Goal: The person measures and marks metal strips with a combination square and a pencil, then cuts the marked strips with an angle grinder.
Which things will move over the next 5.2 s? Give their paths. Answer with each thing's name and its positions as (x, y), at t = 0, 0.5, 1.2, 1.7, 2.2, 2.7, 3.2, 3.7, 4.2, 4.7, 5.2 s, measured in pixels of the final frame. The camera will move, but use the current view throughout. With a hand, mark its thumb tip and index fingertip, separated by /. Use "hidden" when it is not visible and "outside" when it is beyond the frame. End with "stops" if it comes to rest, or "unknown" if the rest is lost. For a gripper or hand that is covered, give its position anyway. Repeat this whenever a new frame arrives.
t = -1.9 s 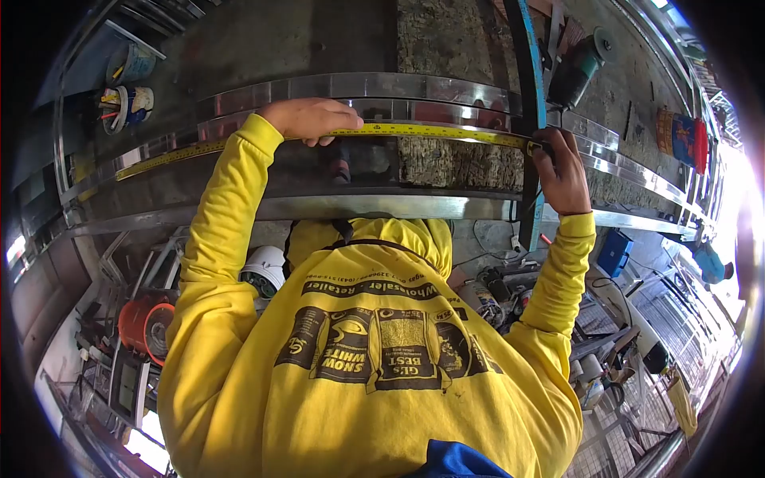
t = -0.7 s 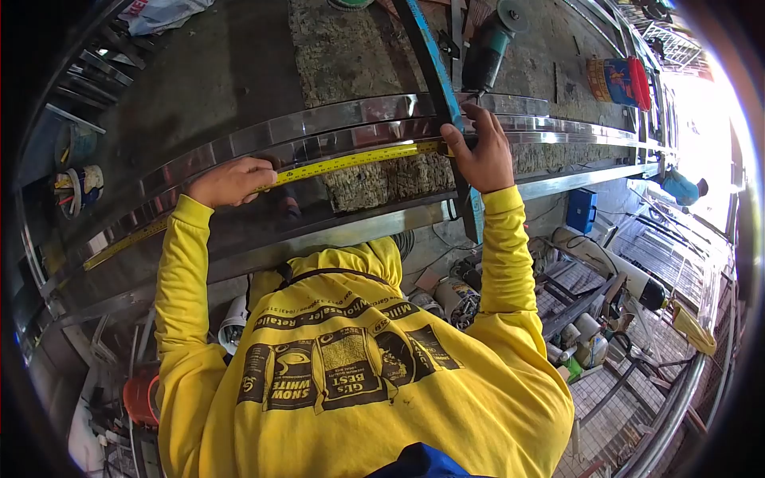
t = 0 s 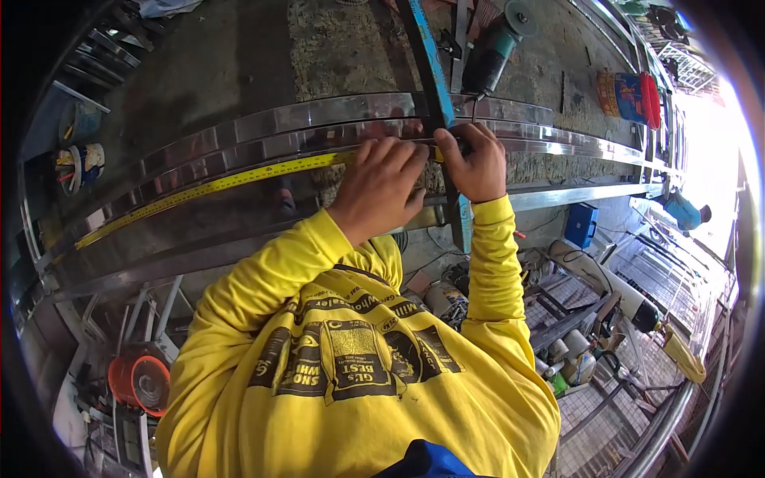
yellow tape measure: (299, 164) (310, 160) (269, 169) (260, 172) (251, 176) (282, 168) (288, 165) (288, 166) (280, 166) stops
small white marking pencil: hidden hidden hidden (492, 29) (425, 117) (401, 117) (380, 112) (338, 128) (287, 158) stops
left hand: (416, 191)/(419, 152) (421, 195)/(418, 154) (421, 194)/(418, 153) (420, 193)/(416, 155) (356, 174)/(351, 140) (264, 168)/(260, 176) stops
right hand: (437, 133)/(452, 136) (480, 40)/(482, 42) (464, 43)/(469, 41) (486, 34)/(487, 27) (425, 123)/(430, 116) (402, 123)/(406, 113) (383, 117)/(388, 109) (338, 135)/(342, 127) (291, 161)/(295, 158) stops

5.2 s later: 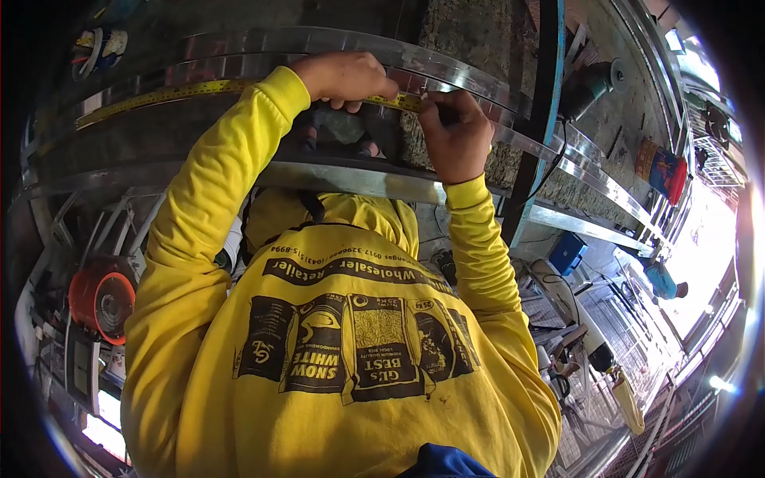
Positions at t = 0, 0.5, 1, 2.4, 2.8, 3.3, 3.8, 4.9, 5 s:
yellow tape measure: (404, 103) (404, 103) (405, 102) (314, 212) (352, 205) (423, 206) (457, 194) (524, 18) (499, 8)
left hand: (397, 94)/(375, 101) (399, 94)/(377, 102) (399, 95)/(376, 102) (271, 197)/(261, 187) (275, 178)/(256, 167) (397, 172)/(375, 156) (443, 167)/(420, 151) (532, 19)/(507, 11) (507, 18)/outside
right hand: (427, 105)/(433, 103) (426, 104)/(433, 99) (430, 104)/(436, 100) (430, 253)/(428, 253) (456, 258)/(460, 251) (475, 253)/(475, 249) (501, 246)/(501, 243) (579, 46)/(568, 57) (559, 54)/(562, 66)

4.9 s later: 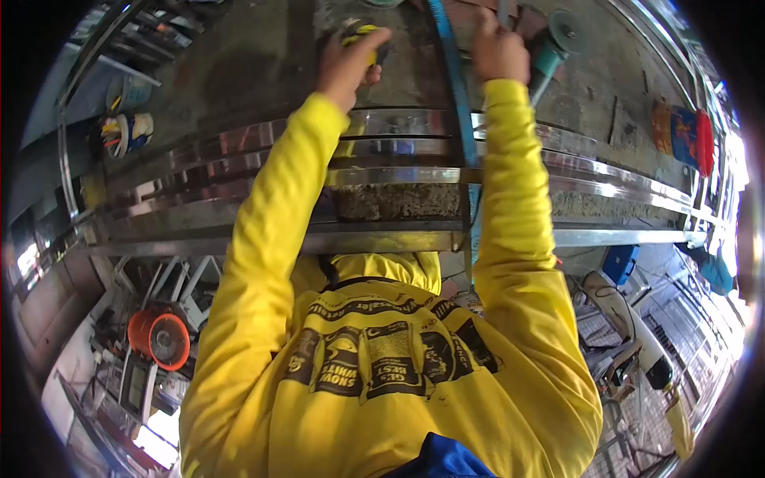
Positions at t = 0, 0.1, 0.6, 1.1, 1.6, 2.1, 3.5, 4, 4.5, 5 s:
combination square with black head: (507, 17) (501, 30) (505, 29) (504, 83) (282, 204) (268, 193) (279, 163) stops
small white marking pencil: hidden hidden hidden hidden hidden hidden hidden (376, 228) (323, 227) (312, 202)
left hand: (378, 35)/(370, 37) (388, 39)/(355, 25) (289, 153)/(280, 141) (253, 181)/(246, 154) (275, 233)/(284, 206) (271, 234)/(278, 208) (276, 194)/(290, 183) stops
right hand: (468, 24)/(479, 43) (480, 44)/(499, 55) (503, 36)/(514, 39) (488, 121)/(485, 121) (293, 225)/(307, 229) (284, 223)/(301, 222) (383, 229)/(383, 224) (373, 237)/(373, 215) (333, 227)/(326, 209) (320, 204)/(320, 195)

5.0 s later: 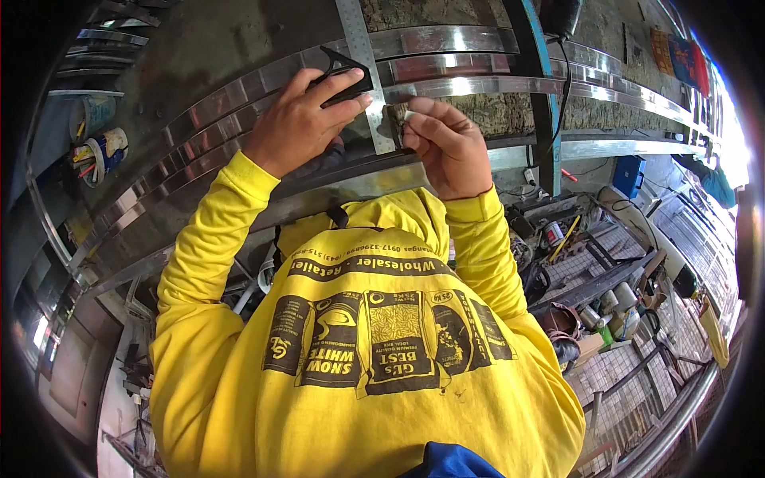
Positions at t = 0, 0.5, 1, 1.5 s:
small white marking pencil: (406, 116) (389, 105) hidden hidden
right hand: (421, 115)/(415, 107) (397, 112)/(403, 100) (379, 103)/(386, 100) (376, 93)/(386, 92)

